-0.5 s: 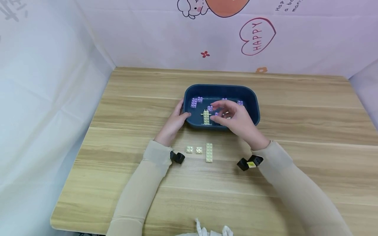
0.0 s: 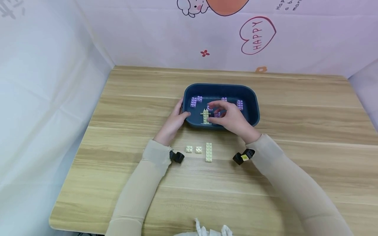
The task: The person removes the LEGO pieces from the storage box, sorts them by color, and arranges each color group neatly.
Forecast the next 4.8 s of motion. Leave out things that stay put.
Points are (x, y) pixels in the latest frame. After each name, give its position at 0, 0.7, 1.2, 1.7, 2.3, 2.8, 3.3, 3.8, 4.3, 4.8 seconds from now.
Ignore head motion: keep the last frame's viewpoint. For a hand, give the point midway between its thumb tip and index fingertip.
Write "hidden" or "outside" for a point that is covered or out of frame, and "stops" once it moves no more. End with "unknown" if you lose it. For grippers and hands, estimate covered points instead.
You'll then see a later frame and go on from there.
pale yellow LEGO chassis with axles: (206, 117) (206, 117) (205, 116) (205, 116) (206, 114) (207, 111) (213, 109) (216, 110) (217, 112) (222, 112)
right hand: (212, 112) (209, 114) (208, 115) (206, 115) (208, 113) (208, 110) (213, 107) (217, 110) (219, 112) (223, 111)

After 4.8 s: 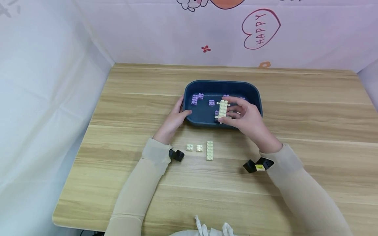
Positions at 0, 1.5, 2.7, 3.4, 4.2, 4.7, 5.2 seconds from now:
pale yellow LEGO chassis with axles: (223, 110) (224, 150) (222, 151) stops
right hand: (224, 109) (227, 150) (224, 152) (233, 141) (235, 114) (233, 114) (231, 113)

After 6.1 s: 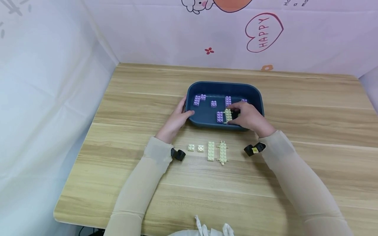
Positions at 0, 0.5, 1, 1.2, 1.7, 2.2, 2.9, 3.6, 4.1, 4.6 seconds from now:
pale yellow LEGO chassis with axles: (228, 115) (230, 112) (234, 107) (238, 108) (248, 120) (250, 137) (244, 151) (240, 153) stops
right hand: (231, 115) (234, 112) (237, 107) (240, 106) (251, 119) (254, 137) (247, 151) (243, 154) stops

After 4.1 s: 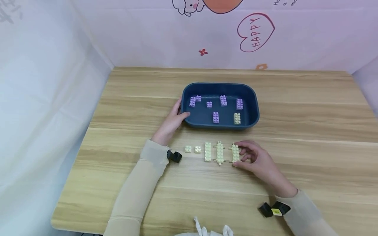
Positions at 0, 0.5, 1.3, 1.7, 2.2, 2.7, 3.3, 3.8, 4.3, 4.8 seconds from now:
pale yellow 2x4 LEGO brick: (237, 119) (237, 119) (237, 119) (237, 119) (237, 119) (236, 117) (234, 111) (234, 110) (239, 114) (250, 124)
right hand: (237, 154) (237, 154) (250, 123) (239, 114) (241, 121) (240, 118) (239, 113) (237, 112) (242, 114) (253, 124)

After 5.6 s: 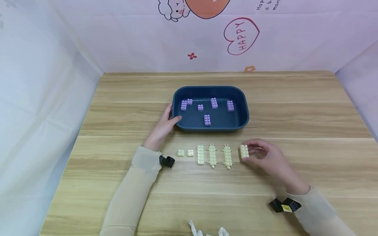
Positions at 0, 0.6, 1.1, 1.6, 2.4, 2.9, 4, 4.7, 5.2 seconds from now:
right hand: (246, 152) (242, 155) (242, 155) (244, 153) (228, 114) (214, 103) (202, 108) (202, 105) (206, 106)

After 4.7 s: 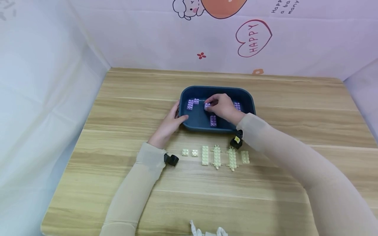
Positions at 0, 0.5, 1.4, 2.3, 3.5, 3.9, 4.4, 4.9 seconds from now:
small purple 2x2 LEGO brick: (207, 106) (212, 107) (208, 135) (193, 167) (185, 171) stops
right hand: (210, 106) (214, 107) (210, 137) (194, 168) (187, 172) (186, 173) (204, 131) (209, 102)

